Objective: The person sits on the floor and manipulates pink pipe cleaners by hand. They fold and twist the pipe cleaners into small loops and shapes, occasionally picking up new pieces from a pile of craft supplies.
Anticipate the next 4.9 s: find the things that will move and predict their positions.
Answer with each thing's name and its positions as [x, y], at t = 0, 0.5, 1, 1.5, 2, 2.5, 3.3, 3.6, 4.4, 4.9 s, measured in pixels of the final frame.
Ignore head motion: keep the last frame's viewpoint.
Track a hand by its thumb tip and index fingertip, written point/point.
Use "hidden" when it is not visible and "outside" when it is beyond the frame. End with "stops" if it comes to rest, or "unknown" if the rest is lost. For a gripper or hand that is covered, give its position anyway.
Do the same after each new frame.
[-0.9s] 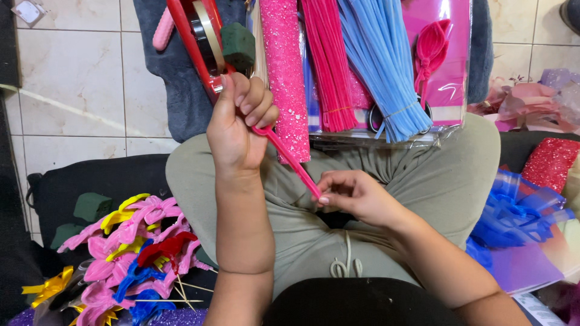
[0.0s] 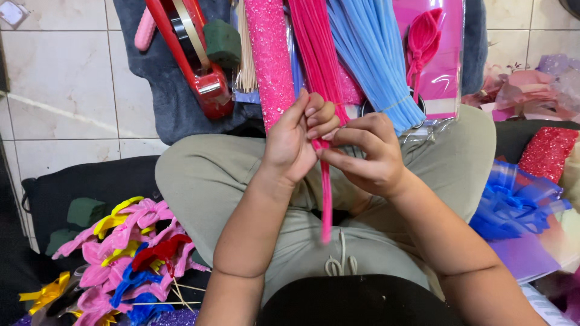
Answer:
bunch of pink pipe cleaners: [323, 154] [351, 137] [376, 128] [373, 131] [357, 148] [368, 142] [372, 144] [367, 133] [373, 139] [360, 139]
left hand: [306, 88]/[310, 112] [321, 102]/[323, 92] [365, 130]/[373, 152] [366, 132]/[365, 147] [354, 148]/[341, 157] [365, 145]/[361, 143] [370, 150]/[364, 153] [364, 141]/[362, 134] [373, 145]/[372, 134] [360, 134]/[358, 127]
right hand: [330, 147]/[321, 156] [351, 135]/[348, 135] [372, 124]/[372, 128] [368, 132]/[373, 130] [361, 148]/[356, 148] [369, 143]/[362, 144] [375, 144]/[373, 149] [372, 134]/[370, 138] [382, 133]/[376, 137] [368, 143]/[366, 139]

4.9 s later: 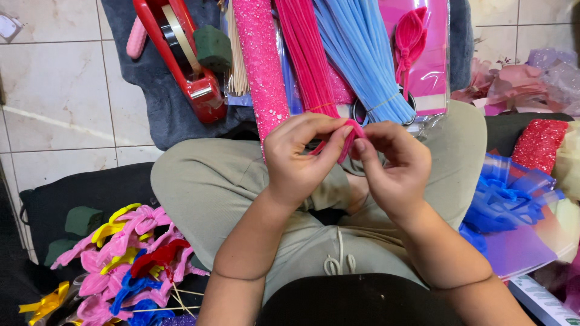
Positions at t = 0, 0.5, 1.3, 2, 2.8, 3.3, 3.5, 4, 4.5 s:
bunch of pink pipe cleaners: [350, 134] [346, 127] [343, 146] [348, 137] [337, 152] [328, 158] [326, 153] stops
left hand: [349, 128]/[347, 122] [336, 127]/[343, 110] [333, 143]/[338, 132] [346, 133]/[344, 125] [342, 135]/[318, 155] [343, 140]/[379, 128] [339, 133]/[375, 119] [336, 132]/[370, 123] [352, 144]/[375, 119]
right hand: [358, 138]/[356, 134] [348, 136]/[350, 124] [352, 145]/[348, 144] [348, 136]/[348, 136] [333, 161]/[333, 156] [328, 167]/[332, 162] [339, 146]/[326, 148] [338, 146]/[319, 153] [325, 150]/[320, 161]

